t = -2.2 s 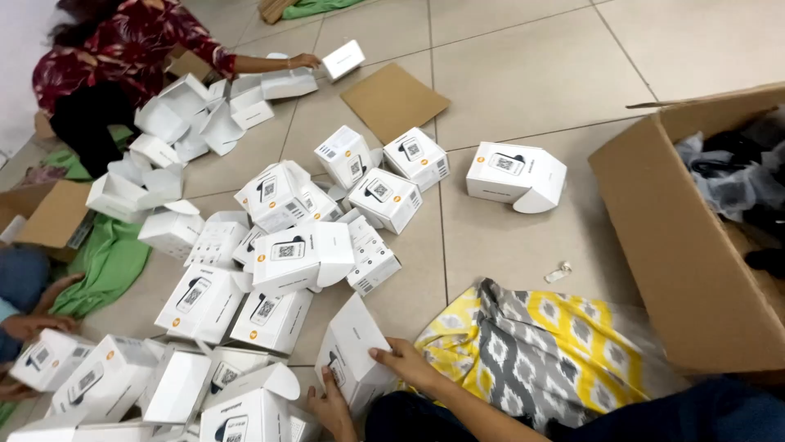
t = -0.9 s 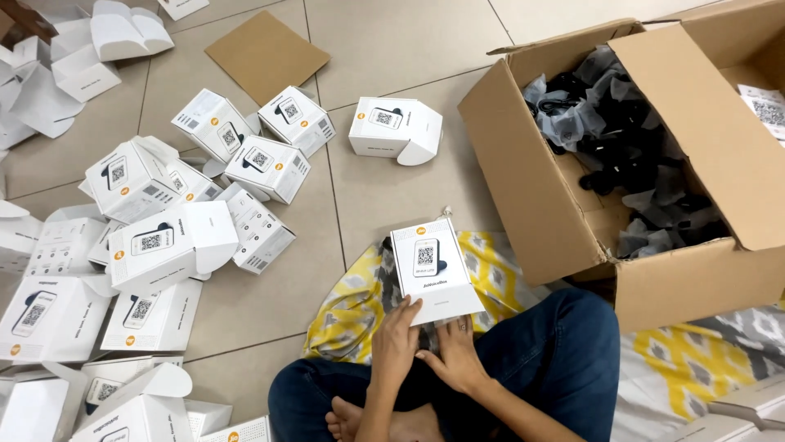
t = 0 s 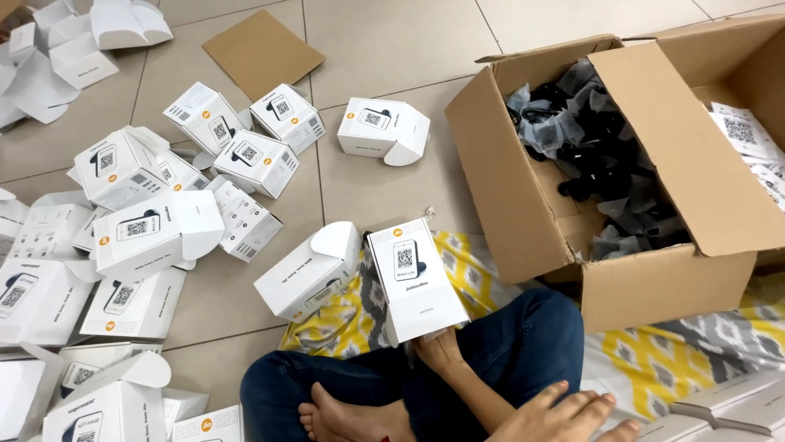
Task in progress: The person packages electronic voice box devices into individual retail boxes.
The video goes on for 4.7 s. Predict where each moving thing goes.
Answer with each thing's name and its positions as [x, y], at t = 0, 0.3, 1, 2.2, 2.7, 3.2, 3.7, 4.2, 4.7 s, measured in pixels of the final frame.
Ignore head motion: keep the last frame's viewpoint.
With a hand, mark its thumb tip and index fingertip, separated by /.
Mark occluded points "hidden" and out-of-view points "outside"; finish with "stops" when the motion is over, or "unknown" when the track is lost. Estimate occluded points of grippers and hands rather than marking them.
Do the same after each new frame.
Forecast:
white Jio retail box: [413, 275] [414, 275] [417, 274] [412, 270] [410, 265] [399, 264] [405, 254] stops
left hand: outside/[635, 413] [469, 362]/[473, 318] [397, 283]/[402, 281] [424, 281]/[407, 244] [412, 294]/[412, 293] [412, 284]/[410, 279] [582, 235]/[575, 222] [580, 222]/[572, 224] [595, 212]/[585, 209]
right hand: [411, 334]/[408, 315] [421, 345]/[420, 309] [413, 331]/[417, 310] [412, 324]/[413, 300] [414, 328]/[417, 304] [418, 321]/[420, 288] [614, 197]/[613, 190] [576, 191]/[588, 175] [587, 178]/[595, 150]

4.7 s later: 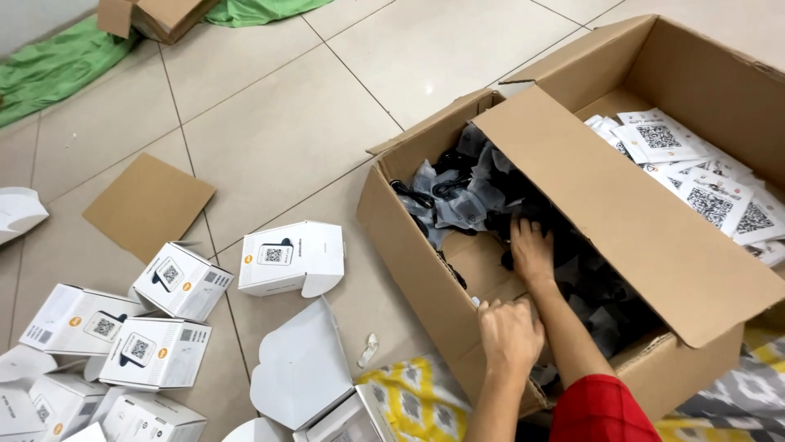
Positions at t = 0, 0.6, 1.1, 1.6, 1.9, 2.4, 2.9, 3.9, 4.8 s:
coiled black cable: hidden [483, 225] [465, 229] [481, 246] [527, 270] [539, 303] [522, 287] [519, 288] [474, 374]
power adapter in translucent bag: hidden hidden hidden [474, 229] [529, 259] [553, 312] [521, 294] [520, 296] [440, 407]
left hand: [537, 319]/[524, 317] [527, 300]/[525, 301] [521, 300]/[523, 293] [521, 303]/[521, 301] [533, 342]/[518, 337] [528, 363]/[518, 343] [522, 359]/[512, 326] [522, 367]/[511, 331] outside
right hand: [519, 248]/[516, 216] [483, 235]/[485, 217] [457, 233]/[459, 217] [469, 253]/[473, 235] [511, 286]/[531, 278] [525, 335]/[538, 312] [508, 322]/[514, 303] [510, 318]/[520, 312] [453, 440]/[443, 420]

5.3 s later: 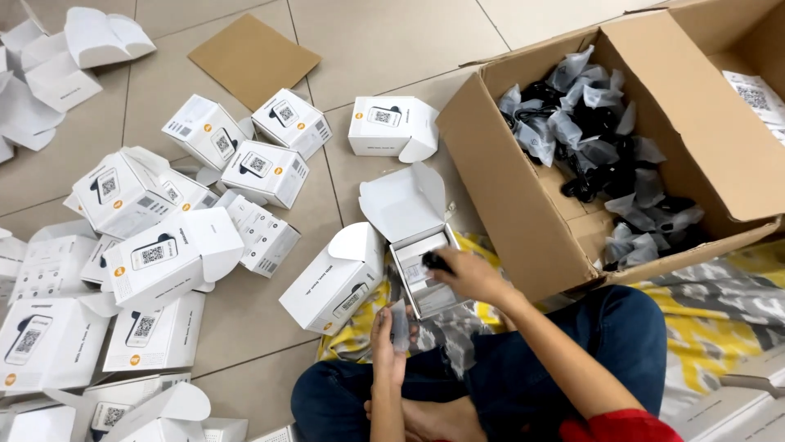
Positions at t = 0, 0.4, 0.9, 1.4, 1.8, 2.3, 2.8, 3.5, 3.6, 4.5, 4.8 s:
power adapter in translucent bag: [399, 325] [402, 321] [402, 310] [425, 286] [415, 288] [417, 288] [442, 294] [439, 272] [440, 272] [437, 267] [438, 264]
left hand: [384, 311]/[395, 304] [402, 317]/[396, 305] [418, 318]/[395, 301] [405, 287]/[418, 280] [382, 294]/[414, 303] [402, 295]/[409, 287] [447, 309]/[434, 282] [439, 287]/[432, 259] [440, 286]/[433, 257] [435, 276]/[424, 255] [446, 303]/[445, 290]
right hand: [429, 274]/[434, 260] [440, 276]/[447, 241] [467, 311]/[482, 275] stops

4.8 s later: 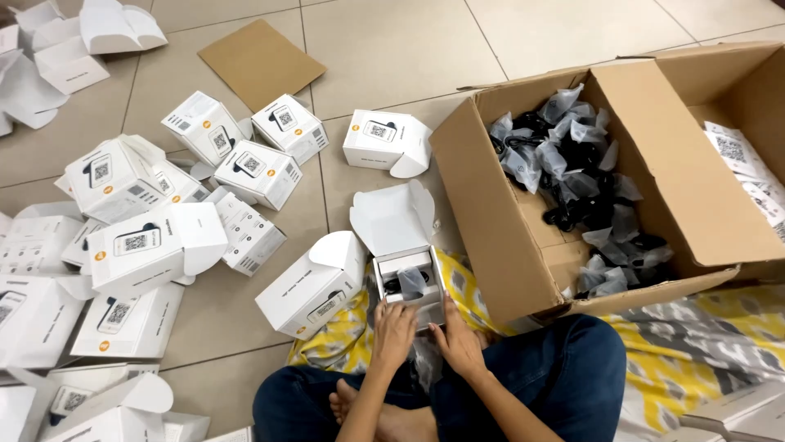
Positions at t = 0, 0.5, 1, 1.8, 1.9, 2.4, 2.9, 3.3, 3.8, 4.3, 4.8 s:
left hand: [416, 318]/[416, 305] [403, 286]/[406, 284] [404, 269]/[406, 269] [407, 254]/[395, 269] [407, 257]/[395, 270] [411, 289]/[401, 279] [415, 298]/[400, 264] [406, 247]/[379, 236] [388, 269]/[365, 247] [396, 319]/[375, 298] [398, 322]/[391, 311]
right hand: [432, 326]/[450, 291] [430, 335]/[437, 301] [429, 335]/[441, 331] [430, 336]/[441, 331] [429, 336]/[441, 330] [430, 335]/[434, 311] [434, 338]/[438, 325] [433, 339]/[435, 313] [432, 342]/[436, 311] [434, 327]/[470, 295] [442, 298]/[439, 291]

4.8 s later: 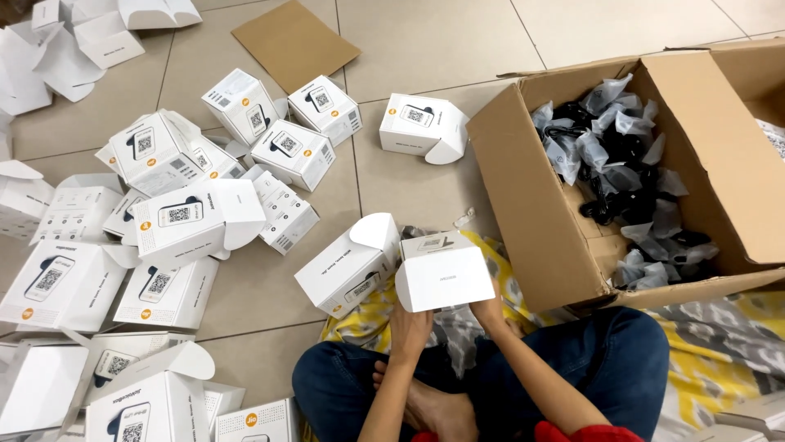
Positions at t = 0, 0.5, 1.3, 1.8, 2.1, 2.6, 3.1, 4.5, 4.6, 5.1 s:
white Jio retail box: [442, 273] [437, 275] [438, 282] [438, 281] [438, 277] [445, 278] [445, 279] outside outside hidden
left hand: [428, 305]/[421, 294] [410, 337]/[401, 339] [439, 309]/[423, 310] [454, 339]/[407, 301] [444, 326]/[409, 298] [438, 322]/[417, 306] [432, 300]/[424, 301] outside outside [499, 314]/[492, 303]
right hand: [469, 284]/[466, 278] [511, 290]/[508, 285] [470, 299]/[476, 298] [457, 330]/[476, 282] [468, 325]/[477, 304] [468, 318]/[480, 302] [469, 309]/[485, 298] [464, 317]/[468, 309] [469, 321]/[473, 312] [470, 338]/[471, 330]

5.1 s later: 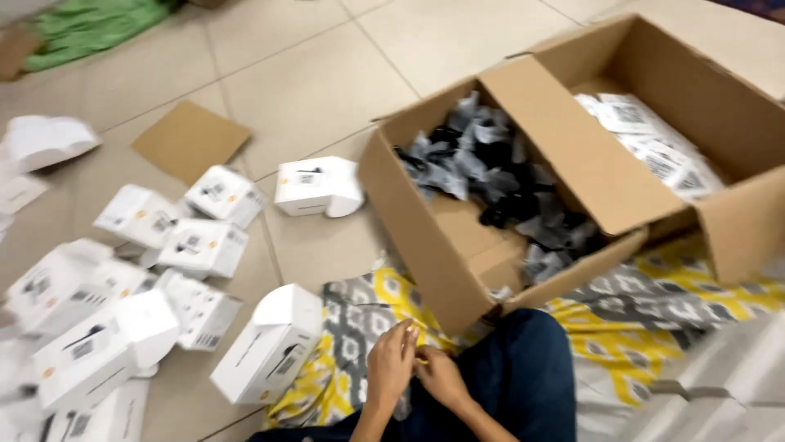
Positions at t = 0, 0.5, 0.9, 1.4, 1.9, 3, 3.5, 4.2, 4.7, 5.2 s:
white Jio retail box: [270, 346] [270, 346] [270, 346] [270, 346] [270, 346] [272, 361] [349, 340] [390, 332] [398, 334] [394, 341]
left hand: [418, 335]/[412, 325] [374, 422]/[351, 432] [375, 426]/[351, 436] [360, 417]/[347, 421] outside/[292, 414] [309, 363]/[262, 322] [381, 386]/[360, 398] [337, 376]/[347, 376] [378, 380]/[402, 386] [384, 397]/[408, 402]
right hand: [416, 362]/[416, 353] [387, 387]/[391, 375] [380, 411]/[377, 395] [372, 399]/[400, 396] [375, 369]/[400, 371] [407, 399]/[403, 396] [418, 396]/[415, 385] [429, 378]/[418, 386] [417, 402]/[418, 394] [425, 398]/[421, 384]

